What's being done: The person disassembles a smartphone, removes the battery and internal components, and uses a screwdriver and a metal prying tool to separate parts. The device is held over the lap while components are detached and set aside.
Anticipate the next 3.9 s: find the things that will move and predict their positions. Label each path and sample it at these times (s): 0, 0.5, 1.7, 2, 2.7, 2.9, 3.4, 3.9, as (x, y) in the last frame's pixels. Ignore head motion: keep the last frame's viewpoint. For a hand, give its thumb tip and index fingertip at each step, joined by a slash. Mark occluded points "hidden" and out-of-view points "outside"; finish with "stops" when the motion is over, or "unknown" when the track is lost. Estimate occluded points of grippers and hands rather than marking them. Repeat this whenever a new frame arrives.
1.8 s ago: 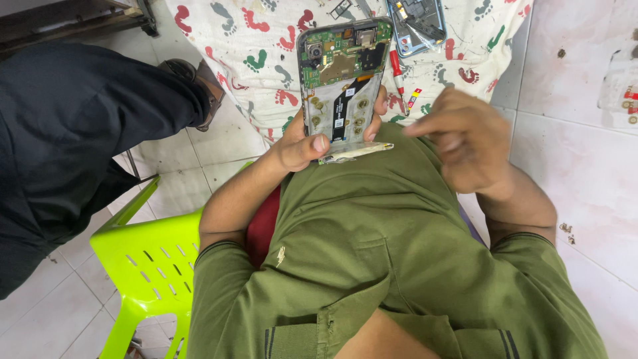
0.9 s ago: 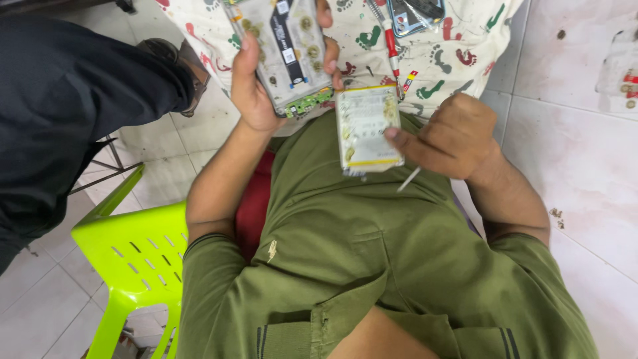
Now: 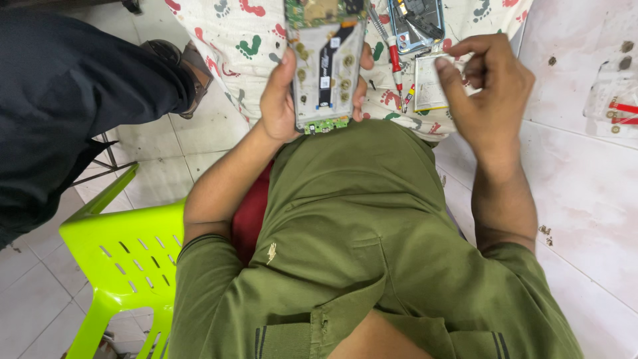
smartphone chassis with circuit board: (325, 62) (344, 65) (351, 61) (350, 58) (277, 17) (282, 20) (309, 33) (312, 33)
metal tweezers: (407, 124) (403, 81) (395, 88) (395, 88) (357, 167) (388, 135) (347, 121) (341, 125)
left hand: (284, 50)/(355, 40) (307, 69)/(367, 71) (314, 80)/(358, 36) (306, 68)/(373, 57) outside outside (266, 14)/(336, 9) (274, 18)/(329, 6)
right hand: (446, 67)/(461, 54) (371, 47)/(384, 37) (375, 48)/(389, 43) (379, 46)/(393, 30) (342, 136)/(347, 128) (357, 100)/(364, 83) (349, 87)/(342, 76) (345, 87)/(345, 82)

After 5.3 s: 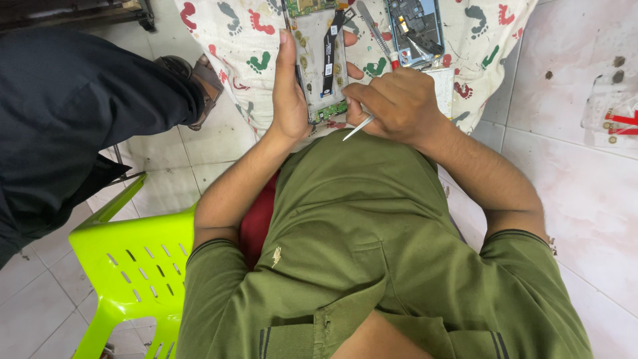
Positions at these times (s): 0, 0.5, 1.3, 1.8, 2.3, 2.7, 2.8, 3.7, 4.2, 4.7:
smartphone chassis with circuit board: (321, 54) (326, 52) (368, 75) (340, 88) (350, 101) (358, 102) (361, 101) (364, 96) (372, 94) (388, 86)
blue-backed display panel: hidden hidden (355, 77) (331, 88) (345, 100) (352, 99) (354, 98) (355, 103) (361, 103) (354, 80)
left hand: (278, 38)/(339, 30) (296, 72)/(330, 19) (374, 113)/(335, 37) (353, 112)/(313, 50) (372, 119)/(336, 73) (380, 122)/(348, 74) (384, 128)/(359, 71) (387, 134)/(353, 83) (389, 144)/(360, 77) (385, 135)/(358, 45)
right hand: (355, 96)/(351, 93) (328, 144)/(365, 48) (371, 158)/(359, 84) (365, 160)/(352, 82) (363, 166)/(359, 97) (361, 160)/(362, 88) (364, 160)/(367, 89) (364, 161)/(373, 94) (366, 160)/(378, 95) (367, 147)/(400, 75)

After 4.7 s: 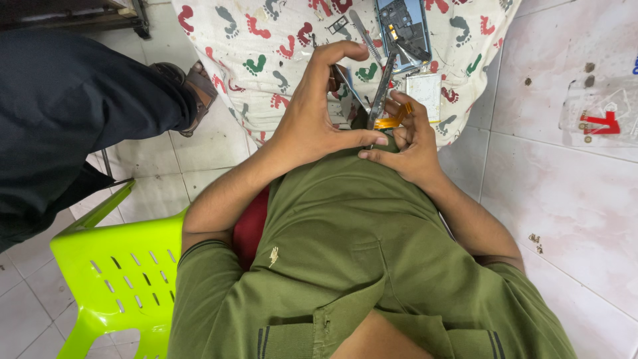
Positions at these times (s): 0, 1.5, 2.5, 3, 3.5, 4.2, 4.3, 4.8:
smartphone chassis with circuit board: (381, 95) (382, 110) (433, 79) (388, 100) (346, 63) (337, 63) (337, 65) (321, 86)
blue-backed display panel: (351, 88) (342, 88) (299, 53) (301, 88) stops
metal tweezers: hidden hidden (471, 93) (446, 83) (422, 73) (435, 97) (434, 100) (398, 120)
left hand: (379, 140)/(355, 55) (378, 111)/(336, 81) (293, 17)/outside (359, 71)/(372, 35) (323, 28)/(329, 15) (308, 32)/(313, 11) (293, 34)/(307, 4) (249, 53)/(308, 14)
right hand: (360, 153)/(392, 85) (404, 89)/(392, 108) (455, 64)/(432, 81) (398, 79)/(364, 122) (401, 62)/(374, 86) (396, 84)/(393, 68) (396, 88)/(392, 73) (372, 107)/(369, 113)

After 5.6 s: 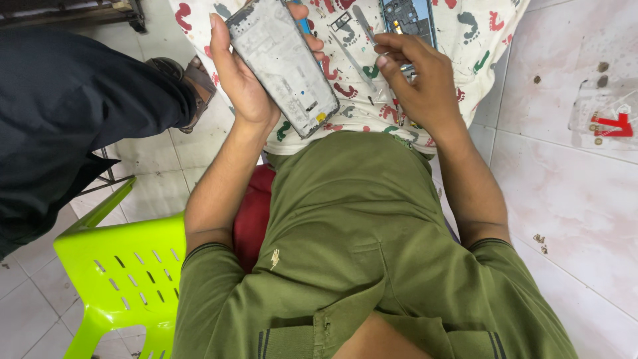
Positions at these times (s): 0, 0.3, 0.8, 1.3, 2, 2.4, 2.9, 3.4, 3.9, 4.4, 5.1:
smartphone chassis with circuit board: (283, 64) (295, 71) (293, 74) (299, 80) (350, 90) (349, 88) (350, 88) (347, 89) (346, 77) (348, 75) (346, 71)
metal scalpel prying tool: (365, 27) (365, 27) (365, 32) (362, 36) (401, 116) (392, 123) (390, 125) (398, 125) (382, 144) (389, 138) (387, 134)
red-handled screwdriver: (394, 76) (394, 76) (373, 76) (373, 74) hidden hidden hidden hidden hidden hidden hidden
left hand: (208, 22)/(290, 11) (225, 13)/(317, 18) (229, 19)/outside (240, 19)/outside (279, 57)/(341, 9) (280, 62)/(334, 8) (281, 72)/(331, 12) (283, 85)/(320, 16) (288, 85)/(330, 22) (288, 84)/(339, 26) (292, 77)/(339, 27)
right hand: (382, 59)/(380, 37) (401, 68)/(398, 60) (371, 54)/(377, 41) (375, 53)/(384, 52) (369, 100)/(390, 92) (346, 110)/(348, 88) (332, 106)/(335, 81) (339, 97)/(344, 79) (327, 97)/(337, 85) (327, 101)/(336, 89) (323, 96)/(332, 84)

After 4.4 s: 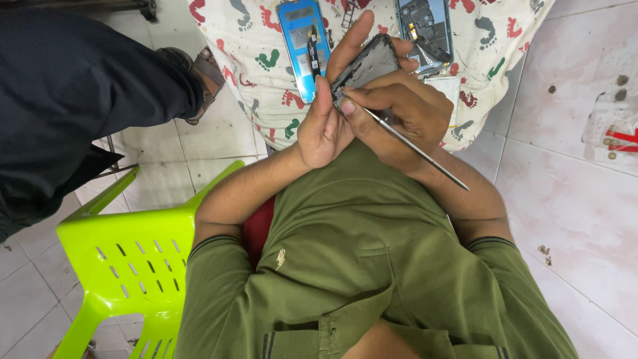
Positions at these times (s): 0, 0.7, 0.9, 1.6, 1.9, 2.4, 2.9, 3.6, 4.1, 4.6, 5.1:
smartphone chassis with circuit board: (369, 78) (367, 73) (369, 73) (364, 118) (364, 122) stops
metal scalpel prying tool: (409, 144) (406, 139) (402, 144) (419, 133) (425, 130) (424, 131) (428, 135) (425, 128) (428, 128) (424, 121) (420, 131)
left hand: (308, 84)/(362, 26) (312, 78)/(361, 27) (315, 75)/(371, 41) (327, 64)/(383, 41) (322, 64)/(386, 36) (325, 62)/(387, 41) (330, 65)/(392, 56) (337, 64)/(394, 67) (335, 69)/(388, 76) (336, 62)/(392, 67) (335, 67)/(388, 68)
right hand: (346, 103)/(356, 91) (342, 98)/(351, 86) (342, 104)/(350, 90) (347, 101)/(354, 91) (350, 92)/(359, 83) (353, 95)/(359, 88) (352, 106)/(358, 98) (353, 103)/(362, 96) (357, 111)/(361, 98) (357, 106)/(362, 97) (353, 97)/(360, 88)

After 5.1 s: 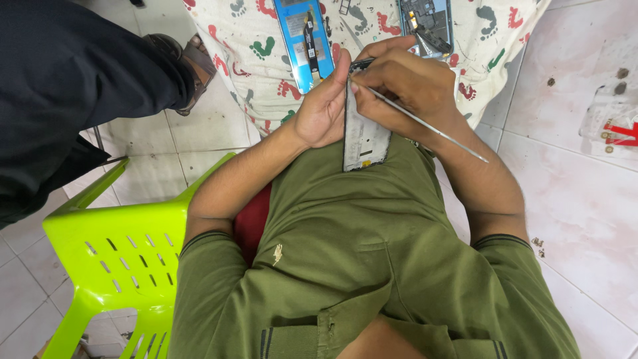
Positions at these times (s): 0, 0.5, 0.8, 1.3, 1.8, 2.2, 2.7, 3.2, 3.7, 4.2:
smartphone chassis with circuit board: (367, 118) (370, 118) (368, 119) (341, 90) (329, 85) (331, 85) (323, 83) (303, 82) (297, 58) (318, 70)
metal scalpel prying tool: (425, 124) (431, 127) (429, 122) (509, 108) (395, 76) (383, 81) (383, 81) (383, 81) hidden hidden
left hand: (337, 56)/(391, 58) (345, 55)/(401, 61) (345, 49)/(402, 52) (294, 22)/(356, 6) (277, 12)/outside (273, 2)/outside (246, 1)/outside outside (222, 7)/outside (257, 35)/(344, 17)
right hand: (355, 87)/(363, 78) (363, 120)/(363, 110) (357, 103)/(363, 96) (432, 64)/(431, 79) (399, 111)/(423, 117) (412, 103)/(420, 92) (379, 121)/(383, 91) (379, 142)/(393, 124) (291, 176)/(290, 98) (308, 90)/(333, 102)

